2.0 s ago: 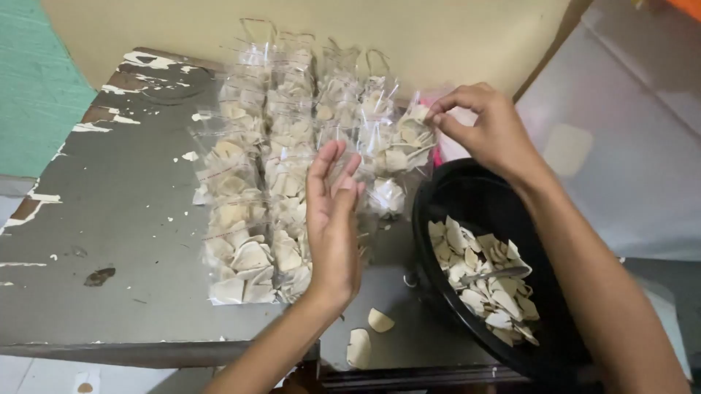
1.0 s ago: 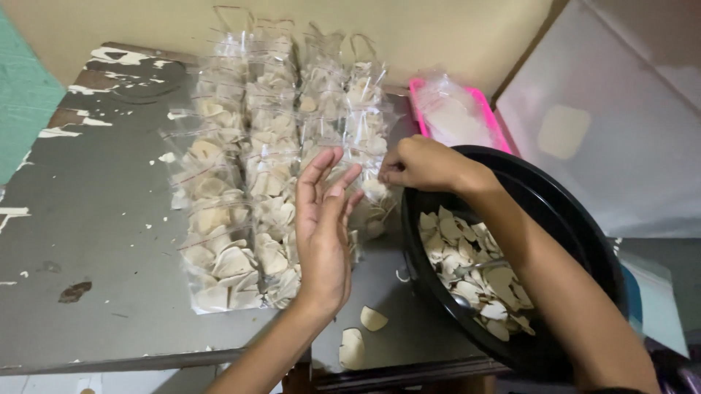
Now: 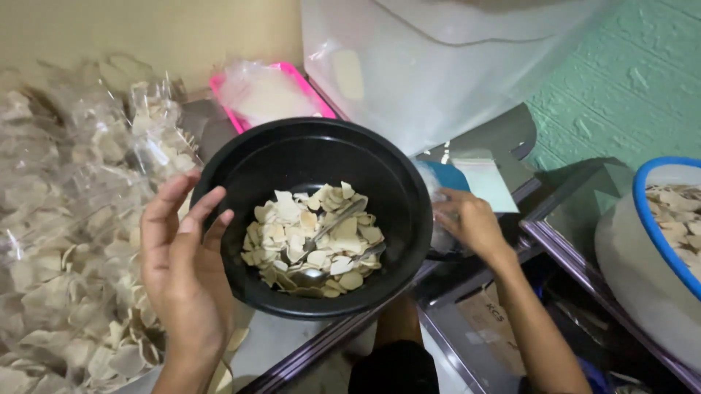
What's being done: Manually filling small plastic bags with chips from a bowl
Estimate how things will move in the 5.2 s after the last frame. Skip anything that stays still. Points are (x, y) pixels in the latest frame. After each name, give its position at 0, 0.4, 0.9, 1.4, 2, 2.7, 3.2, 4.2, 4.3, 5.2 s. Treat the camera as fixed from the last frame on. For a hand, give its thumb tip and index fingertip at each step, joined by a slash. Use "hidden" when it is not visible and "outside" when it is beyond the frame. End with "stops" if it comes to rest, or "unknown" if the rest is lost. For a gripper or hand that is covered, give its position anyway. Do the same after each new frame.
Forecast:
clear plastic bag: hidden hidden hidden (462, 178) (297, 199) (286, 230) (299, 231) (304, 186) (299, 192) (210, 214)
left hand: (191, 216)/(183, 183) (213, 212)/(209, 179) (218, 216)/(220, 184) (239, 215)/(246, 187) (303, 213)/(304, 209) (304, 232)/(273, 257) (306, 223)/(294, 240) (303, 234)/(226, 172) (279, 219)/(217, 167) (185, 187)/(173, 148)
right hand: (435, 219)/(428, 207) (455, 184)/(454, 183) (429, 208)/(435, 187) (468, 174)/(464, 179) (337, 193)/(323, 180) (319, 252)/(312, 250) (343, 225)/(338, 261) (344, 192)/(339, 196) (332, 201)/(329, 207) (285, 192)/(255, 214)

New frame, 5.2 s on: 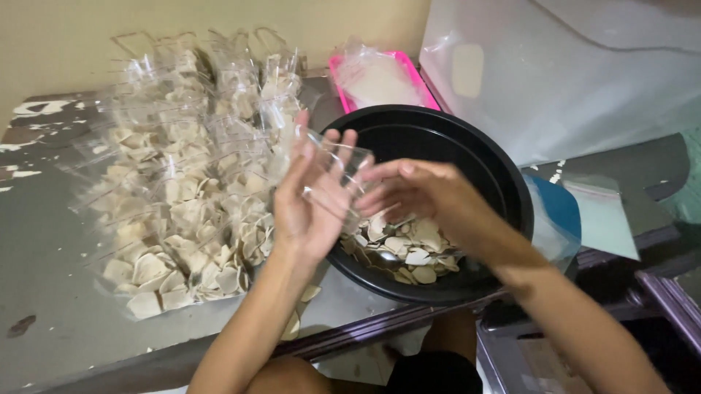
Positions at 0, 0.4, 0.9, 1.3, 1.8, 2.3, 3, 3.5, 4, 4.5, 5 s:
clear plastic bag: (325, 175) (329, 180) (329, 182) (329, 181) (328, 177) (323, 177) (324, 178) (350, 184) (343, 179) stops
metal spoon: hidden hidden hidden hidden hidden (403, 193) (405, 176) (421, 170) (430, 167) (431, 197) (431, 180)
left hand: (313, 147)/(306, 111) (309, 150)/(313, 125) (306, 154)/(311, 130) (306, 152)/(307, 129) (299, 150)/(303, 130) (292, 146)/(300, 131) (292, 149)/(293, 131) (330, 151)/(358, 162) (322, 157)/(324, 151) (324, 155)/(321, 149) (301, 149)/(322, 145)
right hand: (398, 170)/(362, 185) (407, 231)/(399, 227) (389, 190)/(386, 184) (367, 210)/(377, 212) (349, 237)/(379, 229) (397, 197)/(425, 213) (405, 174)/(461, 178) (349, 147)/(395, 190) (448, 160)/(445, 160) (356, 240)/(361, 228) (401, 229)/(424, 240)

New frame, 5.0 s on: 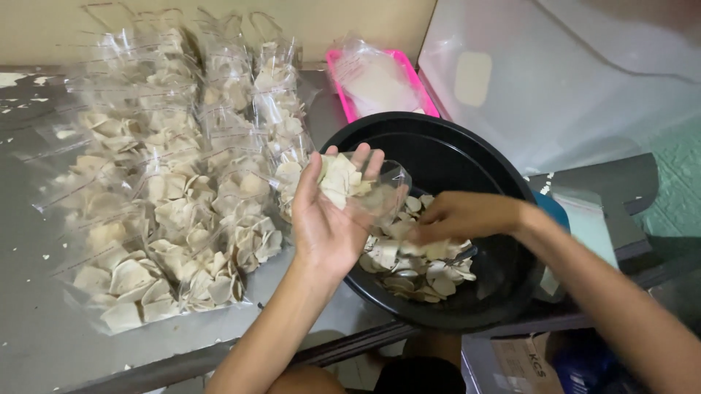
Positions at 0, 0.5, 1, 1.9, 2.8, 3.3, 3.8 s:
clear plastic bag: (357, 186) (377, 200) (366, 194) (369, 196) (367, 196) (369, 186) (375, 190)
metal spoon: (441, 190) (440, 173) (440, 157) (446, 195) (441, 204) (438, 209) (440, 229)
left hand: (317, 154)/(334, 149) (348, 166)/(360, 161) (337, 166)/(355, 160) (335, 167)/(350, 156) (356, 174)/(353, 158) (341, 168)/(350, 156) (352, 172)/(356, 143)
right hand: (411, 241)/(433, 252) (425, 203)/(464, 218) (448, 159)/(461, 160) (379, 225)/(372, 212) (380, 170)/(423, 183) (446, 176)/(458, 191) (412, 190)/(407, 193)

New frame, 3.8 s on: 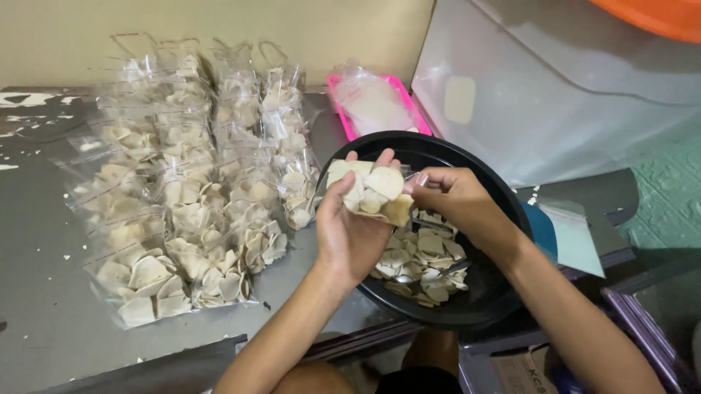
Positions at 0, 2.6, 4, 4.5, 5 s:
clear plastic bag: (372, 192) (49, 111) (309, 166) (275, 226) (300, 210)
left hand: (352, 174)/(354, 152) (76, 131)/(59, 112) (308, 188)/(305, 159) (265, 238)/(259, 206) (295, 240)/(301, 218)

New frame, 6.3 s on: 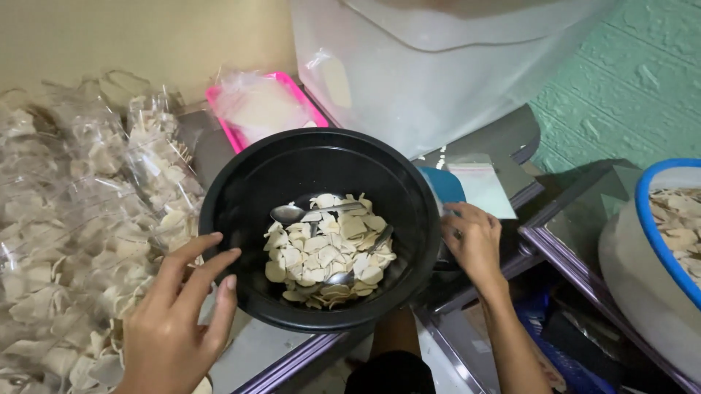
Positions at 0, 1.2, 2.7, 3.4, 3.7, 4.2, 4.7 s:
clear plastic bag: hidden hidden (305, 256) (312, 283) (309, 293) (319, 253) (311, 226)
left hand: (227, 275)/(236, 254) (283, 313)/(290, 296) (283, 255)/(280, 289) (313, 268)/(299, 279) (326, 279)/(291, 296) (338, 264)/(291, 297) (329, 254)/(325, 272)
right hand: (442, 229)/(438, 223) (424, 255)/(426, 226) (366, 231)/(364, 220) (339, 252)/(324, 247) (340, 270)/(324, 254) (360, 258)/(350, 251) (331, 235)/(333, 232)

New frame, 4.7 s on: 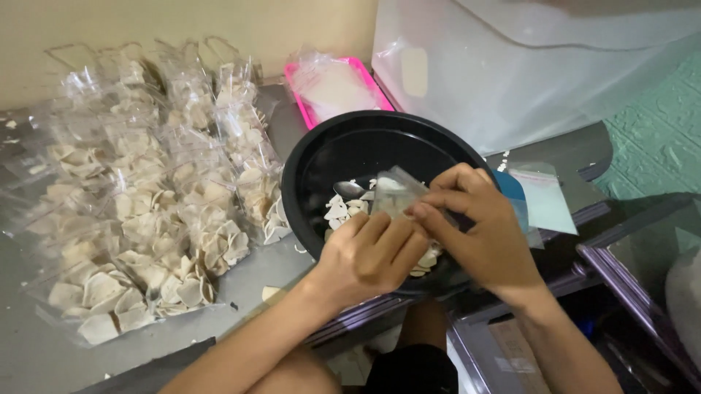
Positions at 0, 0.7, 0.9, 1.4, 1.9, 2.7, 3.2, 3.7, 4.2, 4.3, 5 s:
clear plastic bag: (400, 197) (395, 170) (380, 171) (383, 161) (394, 168) (312, 181) (312, 182) (311, 185) (314, 180) (314, 180) (308, 187)
metal spoon: (405, 251) (405, 251) (405, 251) (405, 251) (405, 251) (405, 251) (405, 251) (405, 251) (405, 230) (404, 227) (404, 202)
left hand: (418, 223)/(406, 241) (365, 167)/(373, 156) (349, 163)/(357, 149) (341, 164)/(346, 144) (353, 181)/(341, 133) (287, 158)/(289, 135) (287, 160)/(295, 138) (288, 160)/(297, 137) (292, 157)/(299, 136) (290, 158)/(299, 137) (280, 161)/(290, 140)
right hand: (417, 208)/(414, 208) (433, 165)/(416, 175) (439, 164)/(410, 173) (455, 159)/(410, 165) (434, 191)/(379, 141) (388, 186)/(381, 189) (410, 247)/(401, 243) (408, 228)/(419, 227) (372, 265)/(380, 266) (378, 266)/(389, 265) (428, 198)/(421, 201)

